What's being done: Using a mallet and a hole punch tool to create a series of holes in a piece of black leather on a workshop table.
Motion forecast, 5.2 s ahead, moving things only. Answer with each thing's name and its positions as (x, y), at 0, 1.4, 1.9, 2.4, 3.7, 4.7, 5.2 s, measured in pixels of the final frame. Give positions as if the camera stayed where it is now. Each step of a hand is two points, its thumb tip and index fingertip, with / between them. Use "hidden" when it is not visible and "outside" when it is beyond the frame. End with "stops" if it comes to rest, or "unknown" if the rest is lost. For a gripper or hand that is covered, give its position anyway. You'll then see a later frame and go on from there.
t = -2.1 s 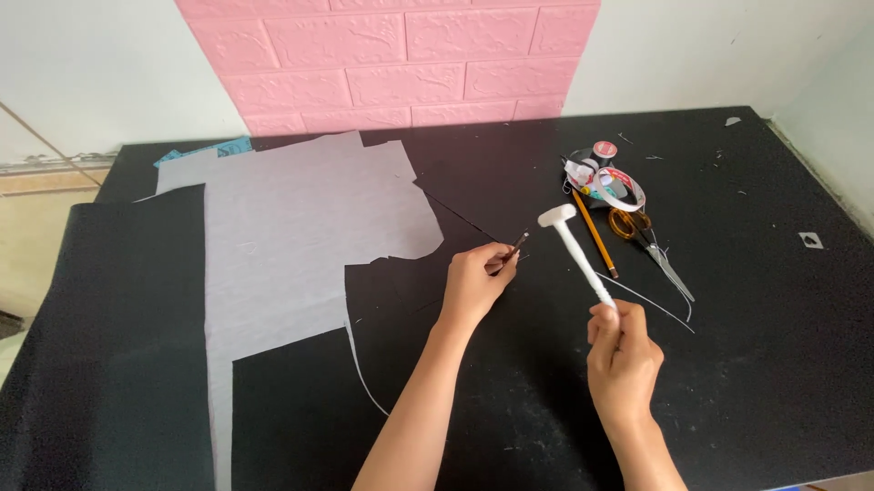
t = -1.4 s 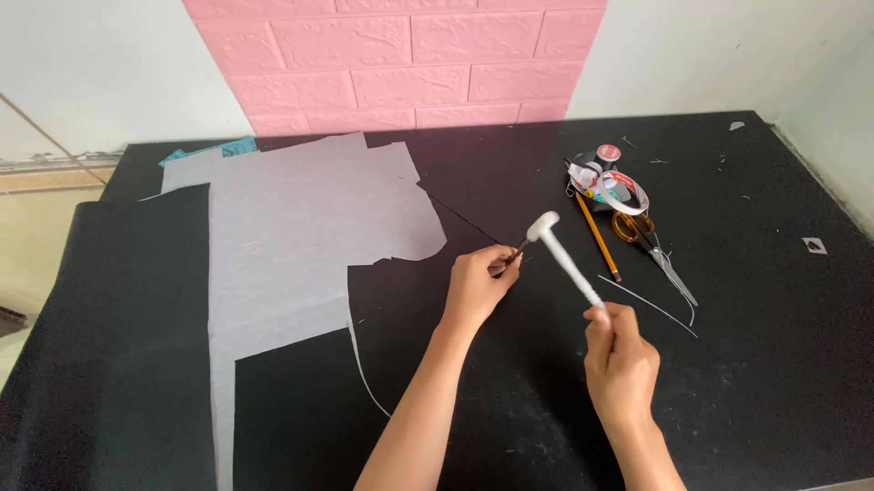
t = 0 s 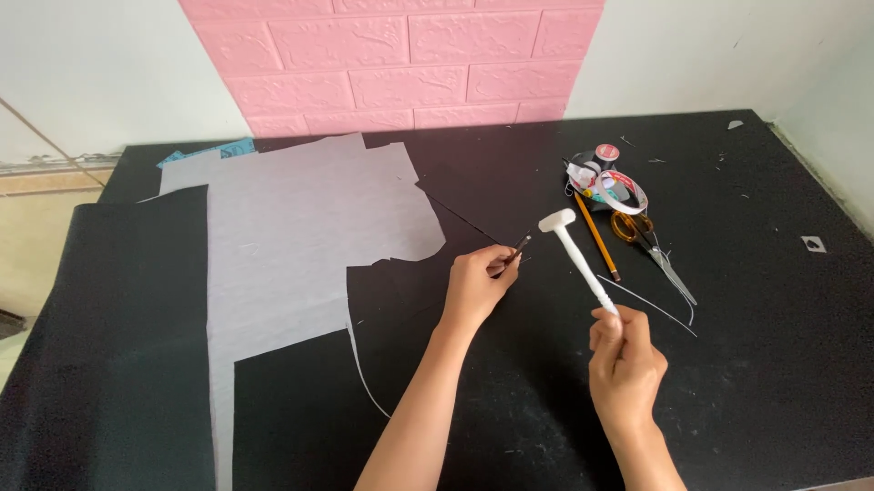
white mallet: (580, 263) (570, 265) (584, 262) (580, 264) (593, 277) (550, 260) (550, 260)
left hand: (518, 262)/(521, 256) (519, 262)/(519, 255) (517, 262)/(520, 256) (519, 263)/(521, 255) (515, 260)/(520, 254) (510, 265)/(518, 255) (485, 264)/(501, 253)
right hand: (613, 320)/(602, 315) (599, 316)/(592, 317) (613, 318)/(601, 314) (608, 317)/(598, 316) (611, 303)/(607, 301) (508, 240)/(510, 255) (503, 251)/(512, 269)

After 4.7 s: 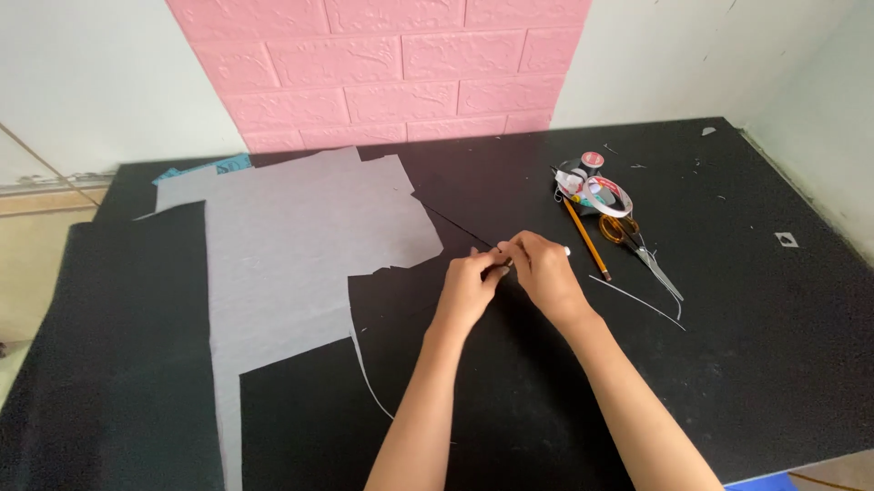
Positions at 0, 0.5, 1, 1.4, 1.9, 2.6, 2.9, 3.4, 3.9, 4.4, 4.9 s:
white mallet: (567, 252) (567, 252) (567, 252) (567, 252) (567, 252) (567, 252) (567, 252) (567, 252) (595, 260) (662, 209) (600, 233)
metal hole punch: (507, 259) (502, 257) (504, 257) (528, 246) (513, 253) stops
left hand: (507, 268)/(513, 258) (482, 268)/(496, 257) (485, 267)/(500, 260) (483, 263)/(498, 238) (482, 263)/(499, 245) (484, 263)/(501, 246) (484, 258)/(502, 241) (528, 241)/(529, 231) (522, 257)/(521, 250) stops
right hand: (503, 244)/(506, 258) (499, 254)/(508, 272) (490, 254)/(498, 269) (520, 244)/(522, 257) (505, 250)/(513, 265) (504, 247)/(511, 260) (502, 247)/(512, 261) (517, 257)/(517, 261) (586, 301)/(601, 305) (600, 285)/(577, 290) (579, 290)/(569, 308)

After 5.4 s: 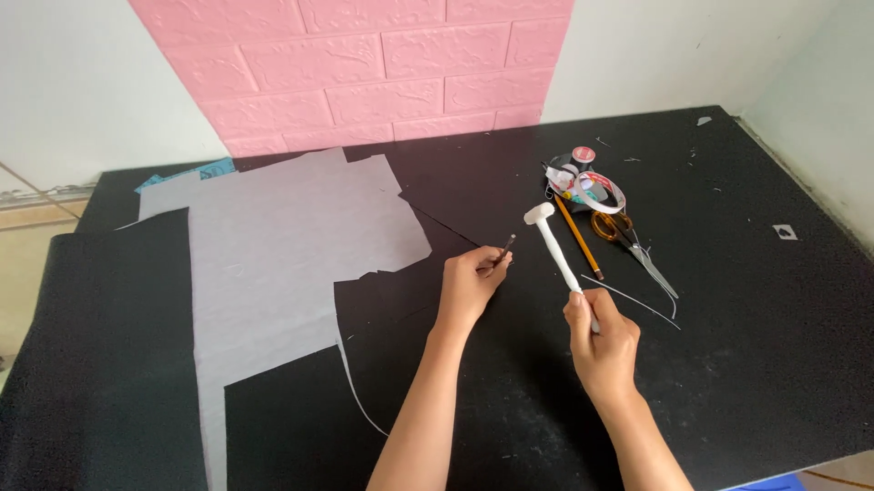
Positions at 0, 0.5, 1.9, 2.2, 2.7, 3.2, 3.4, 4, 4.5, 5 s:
white mallet: (560, 258) (553, 268) (557, 262) (558, 259) (550, 261) (523, 283) stops
metal hole punch: (504, 251) (504, 256) (507, 252) (506, 253) (477, 258) (462, 272) stops
left hand: (507, 264)/(510, 260) (509, 265)/(512, 261) (510, 259)/(514, 262) (511, 260)/(514, 257) (481, 274)/(483, 262) (466, 282)/(468, 273) (471, 279)/(472, 275) stops
right hand: (578, 296)/(568, 315) (576, 299)/(567, 319) (578, 305)/(570, 318) (580, 302)/(572, 317) (559, 304)/(557, 324) (551, 320)/(538, 320) (551, 323)/(537, 323) (550, 323)/(540, 331) (546, 324)/(545, 337) (549, 327)/(545, 341)

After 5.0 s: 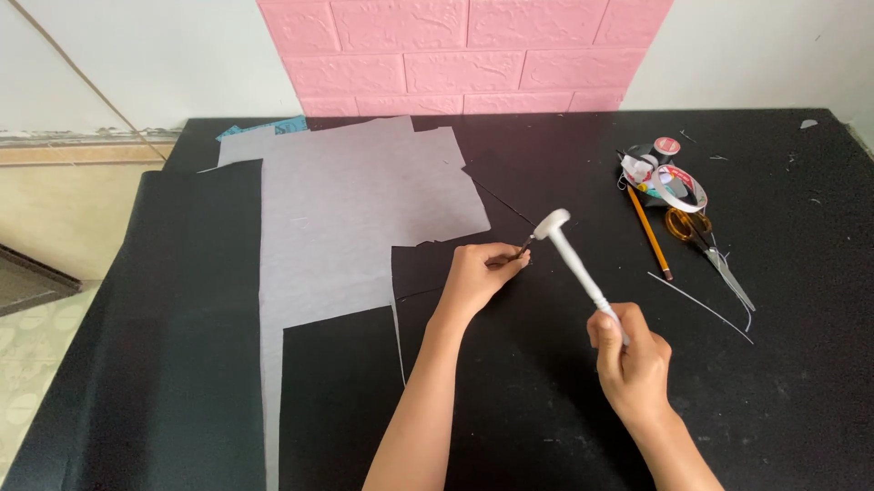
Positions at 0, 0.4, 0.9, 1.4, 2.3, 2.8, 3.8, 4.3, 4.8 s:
white mallet: (579, 270) (584, 268) (571, 273) (583, 266) (583, 270) (576, 275) (603, 273) stops
left hand: (528, 259)/(529, 256) (528, 259)/(529, 258) (528, 260)/(529, 256) (528, 260)/(529, 257) (528, 260)/(530, 258) (528, 260)/(530, 256) (521, 258)/(523, 249) outside unknown
right hand: (606, 319)/(597, 334) (609, 321)/(599, 331) (595, 318)/(592, 328) (603, 317)/(596, 327) (607, 320)/(597, 323) (602, 319)/(594, 325) (551, 266)/(565, 260) (511, 253)/(516, 262) (511, 253)/(517, 263)

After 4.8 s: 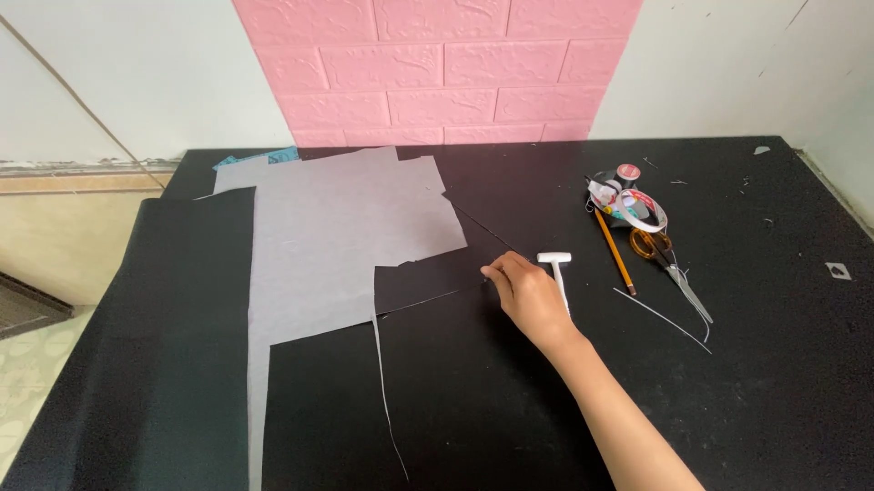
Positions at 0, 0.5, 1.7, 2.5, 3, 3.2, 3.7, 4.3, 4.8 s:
white mallet: (560, 285) (560, 285) (560, 285) (560, 285) (560, 285) (560, 285) (560, 285) (555, 240) (547, 261)
metal hole punch: (490, 274) (489, 275) (497, 256) stops
right hand: (486, 271)/(492, 280) (483, 265)/(491, 273) (485, 253)/(492, 266) (482, 257)/(490, 270) (481, 258)/(491, 272) (489, 256)/(497, 273) (551, 302)/(575, 304) (579, 276)/(565, 277) (571, 302)/(564, 320)

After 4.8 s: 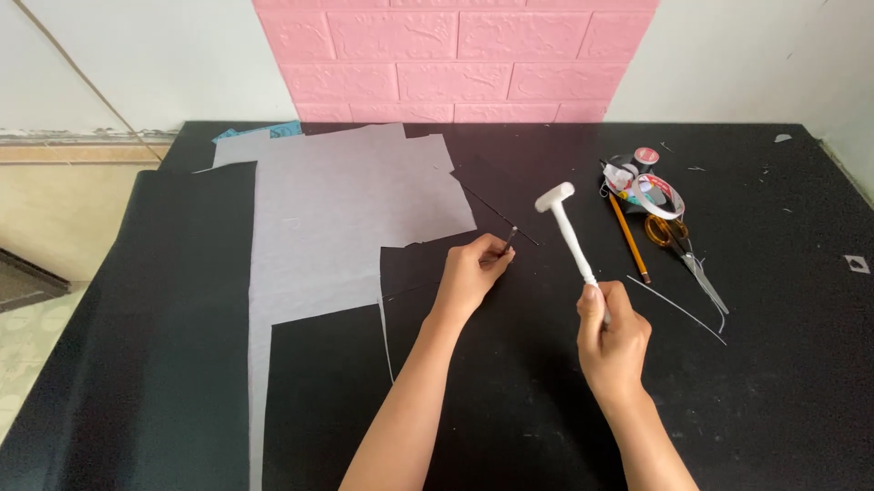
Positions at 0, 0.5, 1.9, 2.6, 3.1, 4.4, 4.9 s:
white mallet: (574, 245) (555, 255) (556, 257) (568, 251) (552, 260) (554, 259) (560, 250)

